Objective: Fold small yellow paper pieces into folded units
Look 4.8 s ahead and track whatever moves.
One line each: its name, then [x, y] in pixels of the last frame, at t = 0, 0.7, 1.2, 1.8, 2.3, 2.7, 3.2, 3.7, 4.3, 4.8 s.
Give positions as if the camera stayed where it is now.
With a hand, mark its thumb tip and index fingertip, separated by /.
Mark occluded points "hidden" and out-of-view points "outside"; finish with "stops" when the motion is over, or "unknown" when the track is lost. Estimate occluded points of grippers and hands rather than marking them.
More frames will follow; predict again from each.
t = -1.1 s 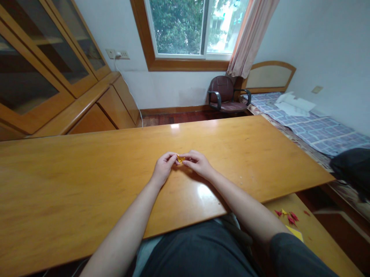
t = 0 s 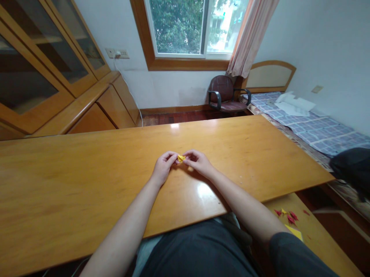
small yellow folded paper: [181, 158] [182, 157] [182, 156] [182, 157] [183, 156] [183, 157] [183, 160] [182, 162] stops
left hand: [177, 156]/[178, 158] [182, 160]/[181, 158] [182, 160]/[181, 160] [180, 158]/[180, 159] [180, 159]/[182, 159] [180, 160]/[181, 159] [180, 164]/[183, 162] [180, 164]/[182, 163] stops

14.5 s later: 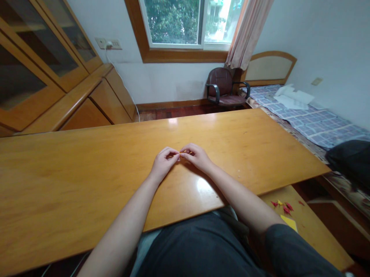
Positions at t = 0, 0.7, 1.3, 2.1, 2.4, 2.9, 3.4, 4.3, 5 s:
small yellow folded paper: [179, 153] [182, 154] [181, 159] [181, 161] [180, 160] [178, 160] [178, 160] [181, 155] [180, 157]

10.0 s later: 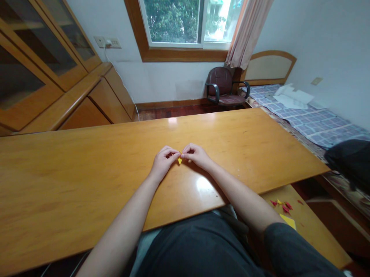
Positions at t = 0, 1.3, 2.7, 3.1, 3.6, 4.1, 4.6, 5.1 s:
small yellow folded paper: [180, 159] [180, 154] [180, 153] [179, 156] [180, 157] [180, 158] [180, 153] [181, 152]

